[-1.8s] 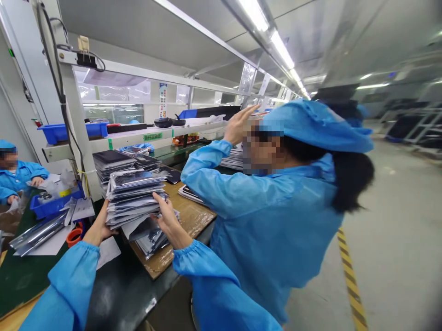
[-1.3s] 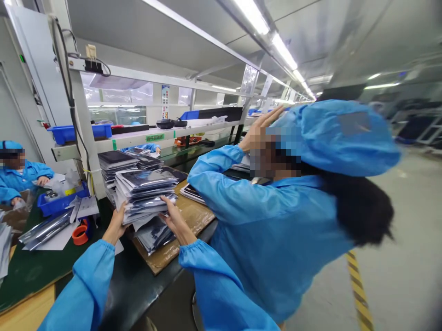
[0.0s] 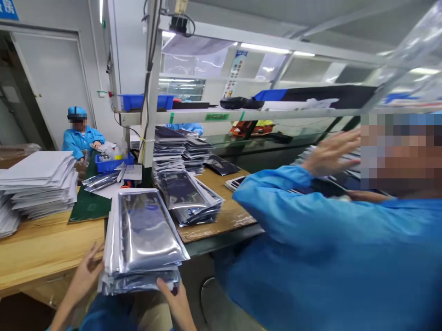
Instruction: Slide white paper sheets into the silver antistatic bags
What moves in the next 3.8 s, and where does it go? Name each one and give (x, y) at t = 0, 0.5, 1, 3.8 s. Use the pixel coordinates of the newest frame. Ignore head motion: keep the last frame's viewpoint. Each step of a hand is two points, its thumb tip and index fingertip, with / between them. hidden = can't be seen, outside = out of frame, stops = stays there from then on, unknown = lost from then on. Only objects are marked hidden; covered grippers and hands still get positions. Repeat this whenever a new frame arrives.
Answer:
stack of silver bags and white sheets: (143, 244) (155, 267) stops
silver antistatic bag: (148, 228) (147, 232) (153, 221) (182, 308)
white paper sheet: hidden hidden (149, 254) (148, 209)
left hand: (104, 256)/(104, 243) (141, 270)/(148, 256) (134, 234)/(134, 225) (129, 233)/(138, 225)
right hand: (160, 277)/(162, 270) (189, 245)/(187, 244) (189, 227)/(178, 230) outside

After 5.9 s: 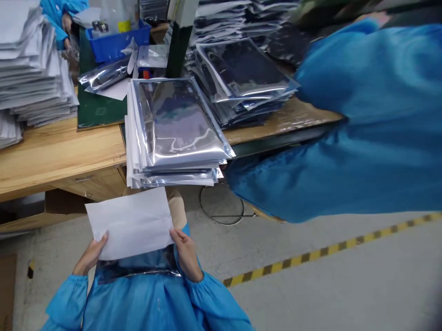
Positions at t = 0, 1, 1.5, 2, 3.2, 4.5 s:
white paper sheet: (131, 223) (25, 167) (31, 155) (28, 145) stops
silver antistatic bag: (178, 120) (178, 120) (178, 120) (168, 113) hidden (238, 178)
white paper sheet: hidden hidden hidden hidden (164, 108) (181, 67)
left hand: (110, 231)/(110, 229) (24, 208)/(20, 195) (24, 170)/(14, 174) (177, 156)/(187, 146) (134, 110)/(132, 106) (150, 139)/(196, 122)
right hand: (170, 228)/(166, 226) (147, 244)/(142, 236) unknown

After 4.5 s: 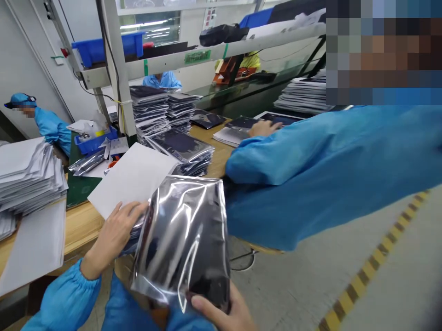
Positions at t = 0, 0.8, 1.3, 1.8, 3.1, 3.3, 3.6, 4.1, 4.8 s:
silver antistatic bag: (186, 241) (178, 225) (155, 277) outside hidden hidden hidden hidden hidden
white paper sheet: (131, 179) (130, 210) (104, 251) (126, 297) (15, 264) outside (32, 248) (35, 245) (35, 245)
silver antistatic bag: hidden hidden (138, 202) (138, 202) (138, 202) (138, 202) (138, 202) (138, 202) (133, 192)
left hand: (121, 223)/(147, 206) (135, 262)/(138, 268) (86, 297)/(87, 287) (99, 307)/(100, 302) unknown
right hand: (193, 296)/(195, 277) (165, 263)/(171, 252) outside/(152, 327) (162, 276)/(159, 276) outside/(141, 322) (146, 329)/(143, 314) (159, 308)/(157, 298) (194, 252)/(192, 252) (157, 202)/(148, 194)

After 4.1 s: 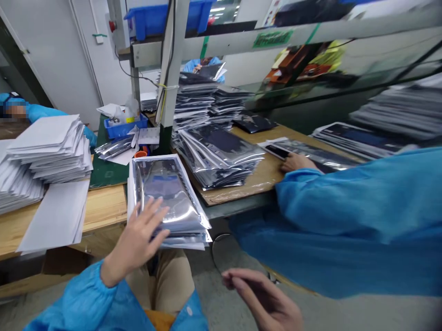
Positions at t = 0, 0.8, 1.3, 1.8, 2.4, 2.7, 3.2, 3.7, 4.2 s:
silver antistatic bag: (166, 191) (162, 184) (290, 229) (239, 263) (213, 242) (199, 238) (187, 238) (186, 256) outside
white paper sheet: hidden hidden hidden hidden (264, 205) (225, 209) (197, 234) (143, 251) (140, 290)
left hand: (159, 229)/(162, 210) (180, 218)/(182, 200) unknown
right hand: (235, 270)/(229, 267) (207, 203)/(188, 190) outside/(403, 270) outside/(328, 323) outside/(240, 270) (227, 299)/(221, 260) (199, 296)/(204, 260) outside/(173, 288) (201, 286)/(187, 277)

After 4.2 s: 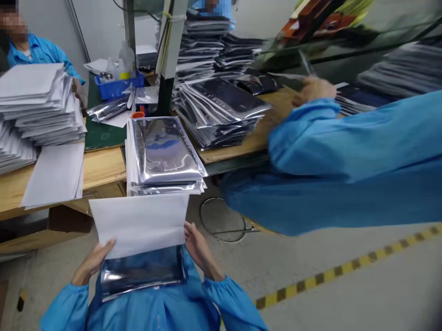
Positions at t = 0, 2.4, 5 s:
white paper sheet: (140, 223) (56, 166) (56, 166)
silver antistatic bag: (166, 149) (166, 149) (209, 201)
right hand: (193, 223)/(180, 220) (239, 170)/(233, 162) (228, 250)/(216, 221)

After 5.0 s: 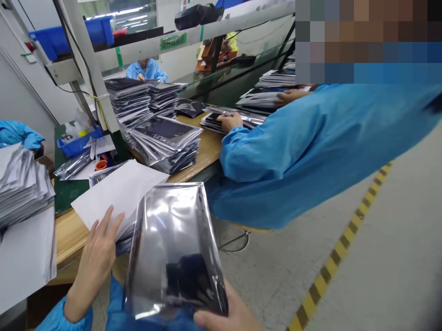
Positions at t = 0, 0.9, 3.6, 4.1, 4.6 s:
silver antistatic bag: (176, 250) (169, 236) hidden hidden hidden
white paper sheet: (117, 195) (114, 230) (21, 267) (12, 267) (12, 267)
left hand: (108, 239)/(122, 215) (116, 293)/(123, 302) (24, 289)/(26, 278) (51, 271)/(26, 272) (128, 227)/(135, 218)
right hand: (195, 316)/(187, 273) (149, 295)/(157, 269) (157, 306)/(156, 296) unknown

